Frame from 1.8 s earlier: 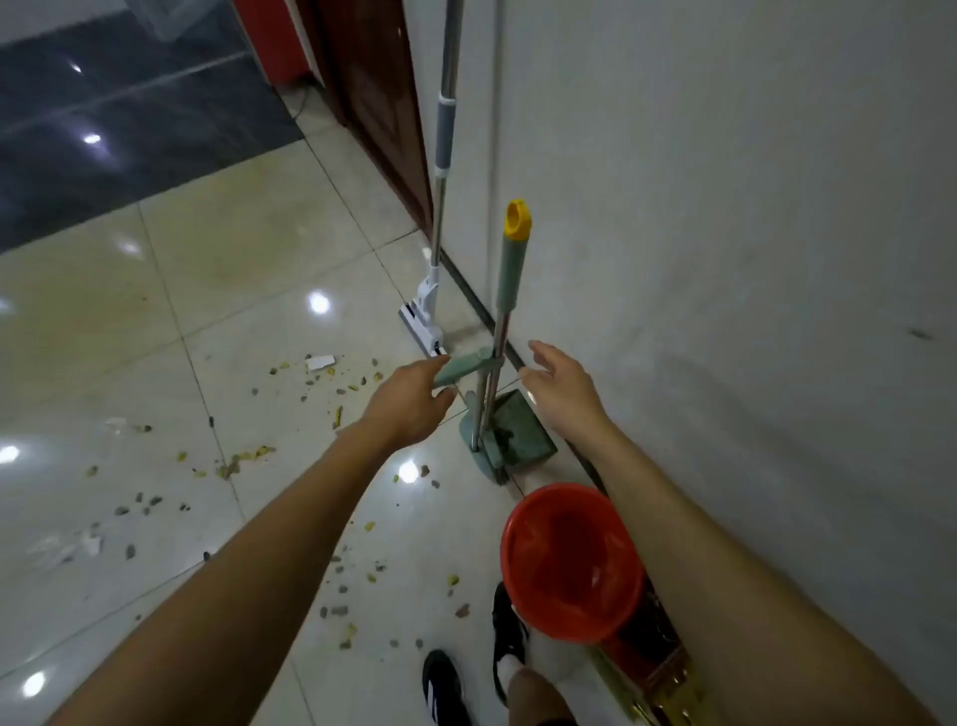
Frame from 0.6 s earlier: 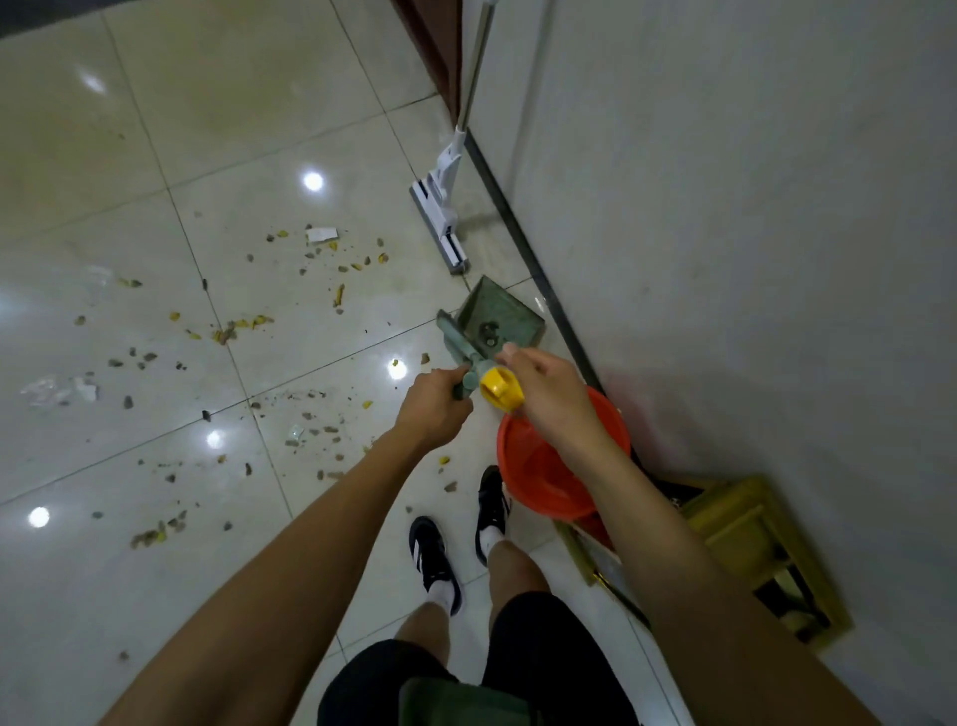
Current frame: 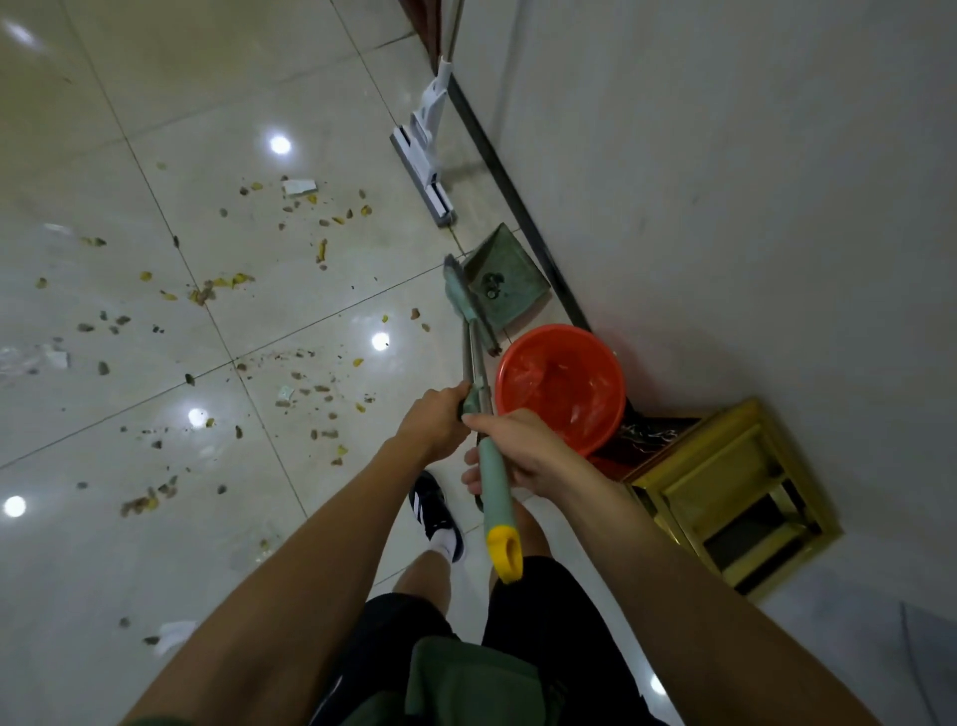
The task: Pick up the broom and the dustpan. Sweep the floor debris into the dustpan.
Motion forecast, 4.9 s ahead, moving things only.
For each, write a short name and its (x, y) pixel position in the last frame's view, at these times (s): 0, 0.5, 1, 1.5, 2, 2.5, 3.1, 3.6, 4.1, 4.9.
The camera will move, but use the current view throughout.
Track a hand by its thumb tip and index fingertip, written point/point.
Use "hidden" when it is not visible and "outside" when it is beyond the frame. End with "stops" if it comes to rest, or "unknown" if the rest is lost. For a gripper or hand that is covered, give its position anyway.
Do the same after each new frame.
green broom with yellow handle tip: (481, 382) (493, 398) (497, 387) (464, 379) (454, 445) (268, 666) outside outside outside outside
green long-handled dustpan: (496, 287) (499, 297) (466, 267) (427, 350) (386, 510) outside outside outside outside outside
left hand: (467, 415)/(471, 394) (487, 438)/(479, 418) (472, 417)/(465, 391) (386, 427)/(393, 424) (341, 607)/(356, 580) outside outside outside outside outside
right hand: (460, 421)/(474, 437) (502, 469)/(495, 465) (508, 467)/(510, 475) (503, 472)/(494, 469) (518, 520)/(516, 533) (363, 692)/(365, 686) outside outside outside outside

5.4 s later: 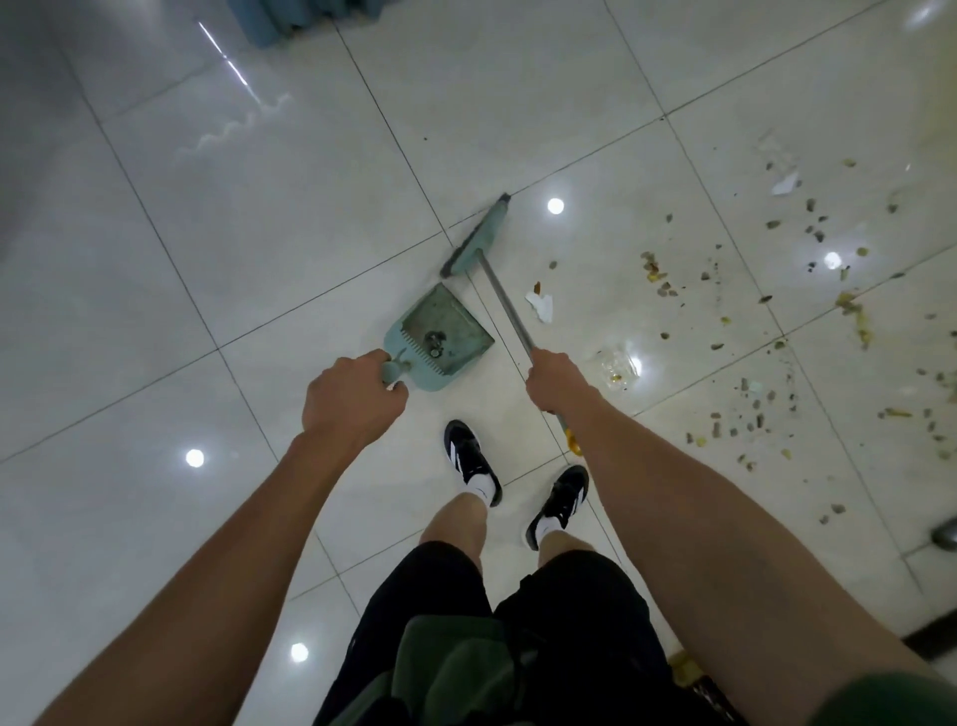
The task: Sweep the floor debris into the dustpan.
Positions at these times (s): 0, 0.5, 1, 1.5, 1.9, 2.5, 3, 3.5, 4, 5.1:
green broom with yellow handle tip: (508, 308) (608, 383) (705, 464) (592, 485) (635, 527) (762, 520) (735, 413) (678, 255) (718, 296) (792, 163)
green long-handled dustpan: (434, 341) (483, 368) (560, 453) (481, 530) (517, 572) (666, 528) (638, 402) (592, 214) (647, 219) (720, 74)
crumbs and paper scraps: (778, 337) (839, 374) (913, 441) (868, 474) (868, 474) outside (797, 334) (797, 334) (896, 295) outside
left hand: (391, 382)/(384, 378) (457, 404)/(444, 410) (517, 482)/(509, 483) (441, 584)/(431, 588) (477, 600)/(466, 606) (613, 534)/(601, 534) (585, 415)/(575, 420) (546, 235)/(535, 237) (614, 224)/(602, 224) (690, 56)/(673, 58)
right hand: (538, 373)/(536, 360) (642, 456)/(634, 441) (723, 540)/(723, 524) (637, 564)/(627, 540) (675, 598)/(665, 581) (773, 603)/(766, 586) (750, 489)/(746, 483) (687, 326)/(685, 317) (722, 368)/(717, 365) (786, 242)/(778, 246)

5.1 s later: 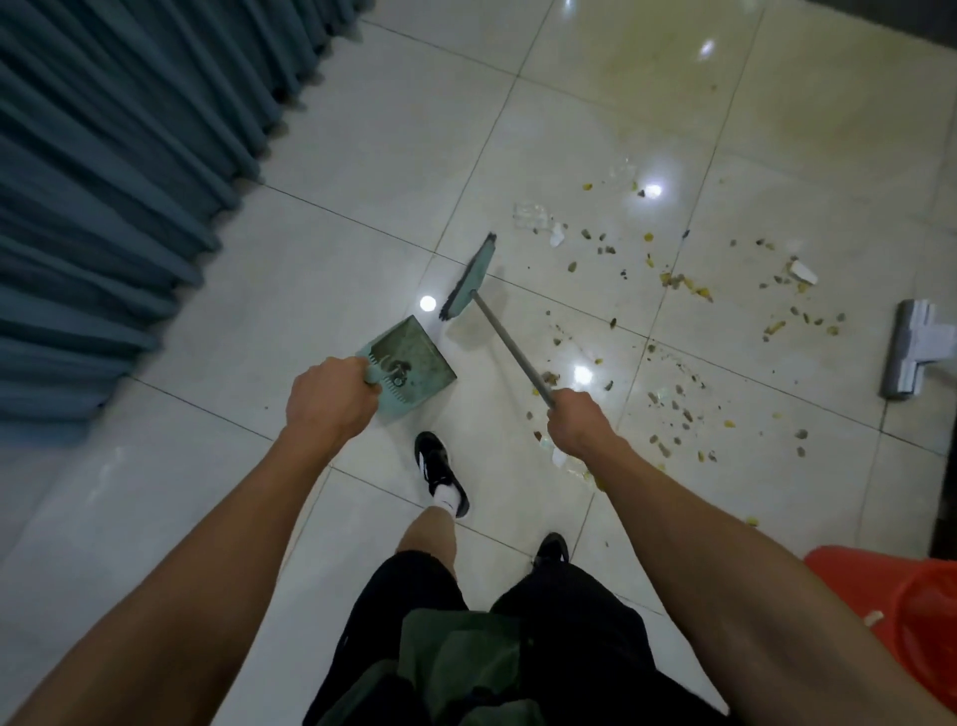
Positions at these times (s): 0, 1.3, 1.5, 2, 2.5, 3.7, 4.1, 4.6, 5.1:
green broom with yellow handle tip: (513, 349) (567, 394) (587, 400) (572, 307) (494, 156) (540, 203) (560, 234) (612, 152) (621, 51)
green long-handled dustpan: (401, 368) (460, 321) (493, 340) (458, 256) (389, 95) (474, 63) (510, 98) (557, 48) outside
crumbs and paper scraps: (658, 329) (667, 334) (686, 352) (658, 344) (658, 344) (641, 195) (644, 218) (675, 327) (675, 327)
left hand: (368, 381)/(358, 385) (419, 337)/(412, 340) (449, 341)/(440, 347) (409, 252)/(399, 261) (345, 110)/(337, 113) (447, 50)/(444, 55) (492, 73)/(488, 75) (525, 11)/(519, 17) outside
right hand: (553, 411)/(553, 408) (589, 463)/(590, 460) (598, 462)/(595, 463) (583, 371)/(579, 370) (515, 209)/(513, 217) (531, 252)/(539, 257) (532, 291)/(537, 298) (582, 215)/(585, 221) (609, 103)/(609, 113)

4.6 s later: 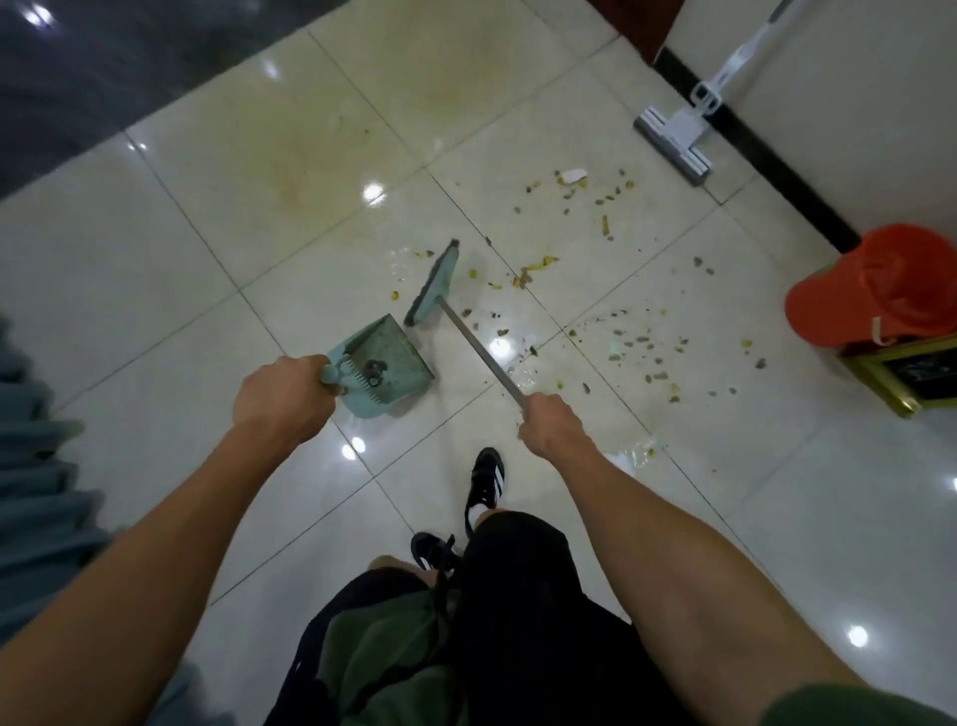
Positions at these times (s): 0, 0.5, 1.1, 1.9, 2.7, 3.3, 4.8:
green broom with yellow handle tip: (483, 353) (379, 277) (330, 244) (510, 367) (357, 266) (390, 295) (372, 263)
green long-handled dustpan: (375, 368) (257, 295) (207, 234) (387, 314) (241, 276) (268, 268) (242, 230)
crumbs and paper scraps: (576, 322) (576, 322) (454, 230) (564, 301) (488, 257) (516, 272) (532, 283)
left hand: (321, 383)/(321, 391) (205, 315)/(205, 320) (168, 238)/(159, 243) (350, 297)/(340, 301) (195, 268)/(187, 273) (236, 265)/(227, 266) (210, 218)/(197, 220)
right hand: (534, 423)/(532, 415) (430, 323)/(433, 323) (359, 287)/(363, 288) (530, 418)/(536, 414) (387, 322)/(394, 321) (418, 346)/(421, 345) (377, 333)/(386, 322)

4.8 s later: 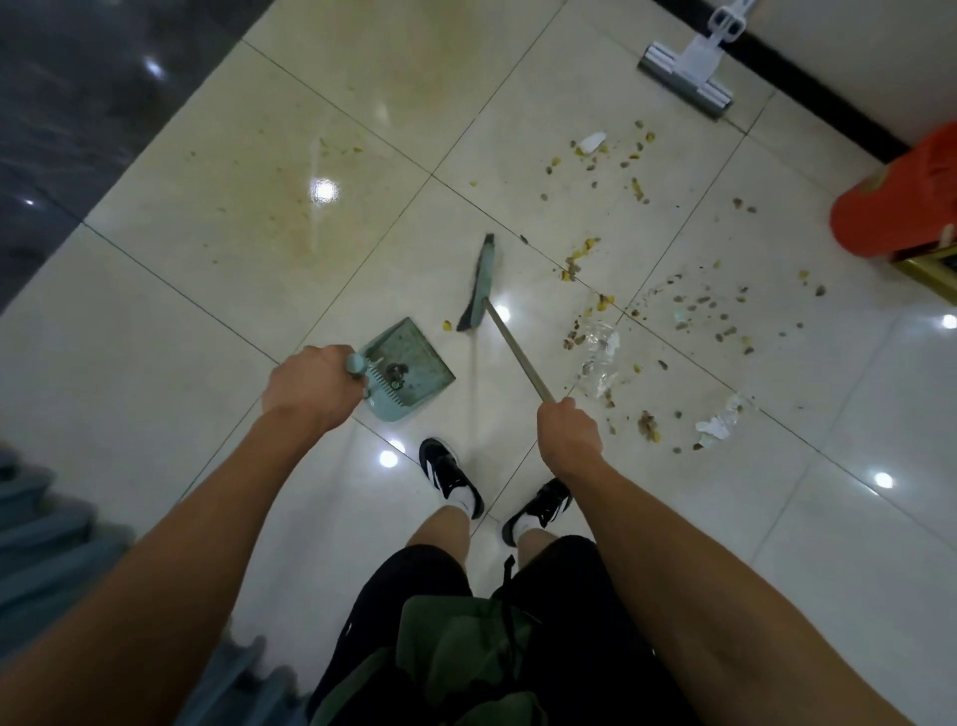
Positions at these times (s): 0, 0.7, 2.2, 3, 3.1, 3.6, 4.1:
green broom with yellow handle tip: (517, 352) (539, 371) (529, 355) (507, 340) (523, 340) (650, 389) (623, 316)
green long-handled dustpan: (396, 373) (429, 364) (434, 313) (390, 351) (398, 349) (507, 364) (518, 312)
crumbs and paper scraps: (636, 299) (636, 299) (636, 299) (636, 299) (636, 299) (665, 311) (662, 307)
left hand: (361, 373)/(346, 378) (381, 347)/(365, 352) (394, 315)/(381, 315) (345, 346)/(333, 351) (354, 344)/(344, 349) (466, 355)/(456, 355) (470, 292)/(459, 291)
right hand: (557, 431)/(554, 412) (584, 454)/(579, 437) (571, 446)/(565, 419) (546, 411)/(548, 399) (559, 409)/(561, 395) (676, 458)/(669, 448) (658, 388)/(652, 382)

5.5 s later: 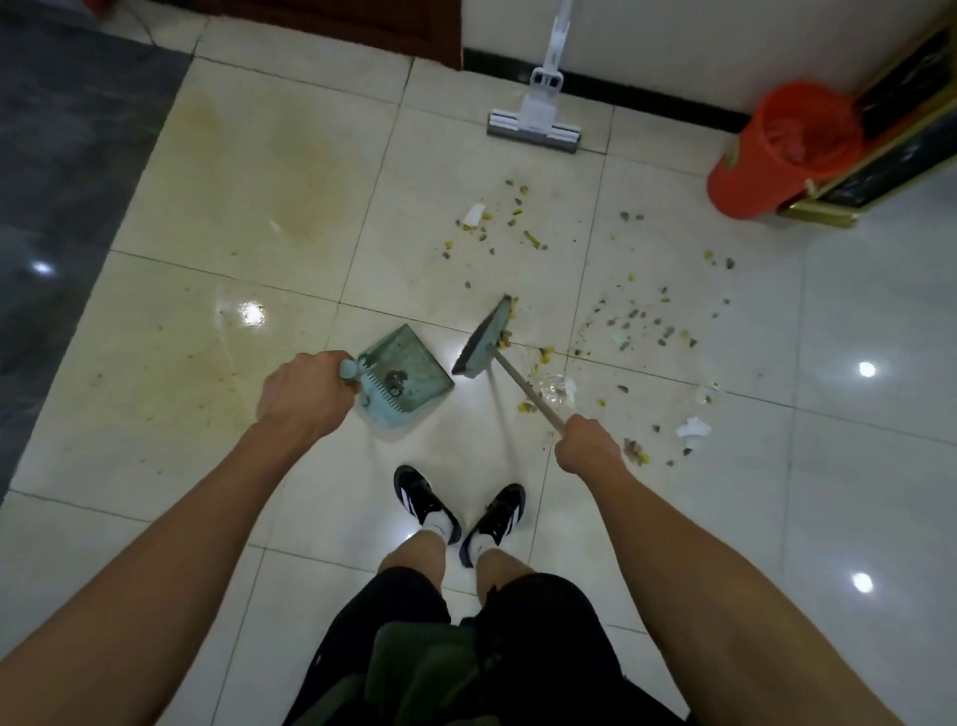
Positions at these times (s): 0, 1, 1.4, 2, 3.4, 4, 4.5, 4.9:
green broom with yellow handle tip: (528, 389) (469, 257) (421, 211) (542, 278) (458, 96) (520, 165) (571, 271) (516, 242)
green long-handled dustpan: (396, 379) (370, 245) (321, 191) (400, 204) (377, 35) (418, 45) (470, 125) (410, 122)
crumbs and paper scraps: (576, 344) (577, 317) (577, 317) (589, 306) (559, 156) (574, 183) (614, 257) (603, 268)
left hand: (352, 380)/(348, 381) (323, 234)/(313, 235) (285, 175)/(278, 180) (360, 186)/(351, 188) (340, 12)/(336, 18) (386, 24)/(380, 27) (436, 94)/(436, 95) (351, 81)/(343, 88)
right hand: (571, 444)/(571, 435) (510, 326)/(511, 319) (452, 257)/(462, 253) (557, 332)/(564, 329) (474, 141)/(476, 144) (530, 214)/(532, 221) (572, 333)/(574, 331) (540, 316)/(543, 309)

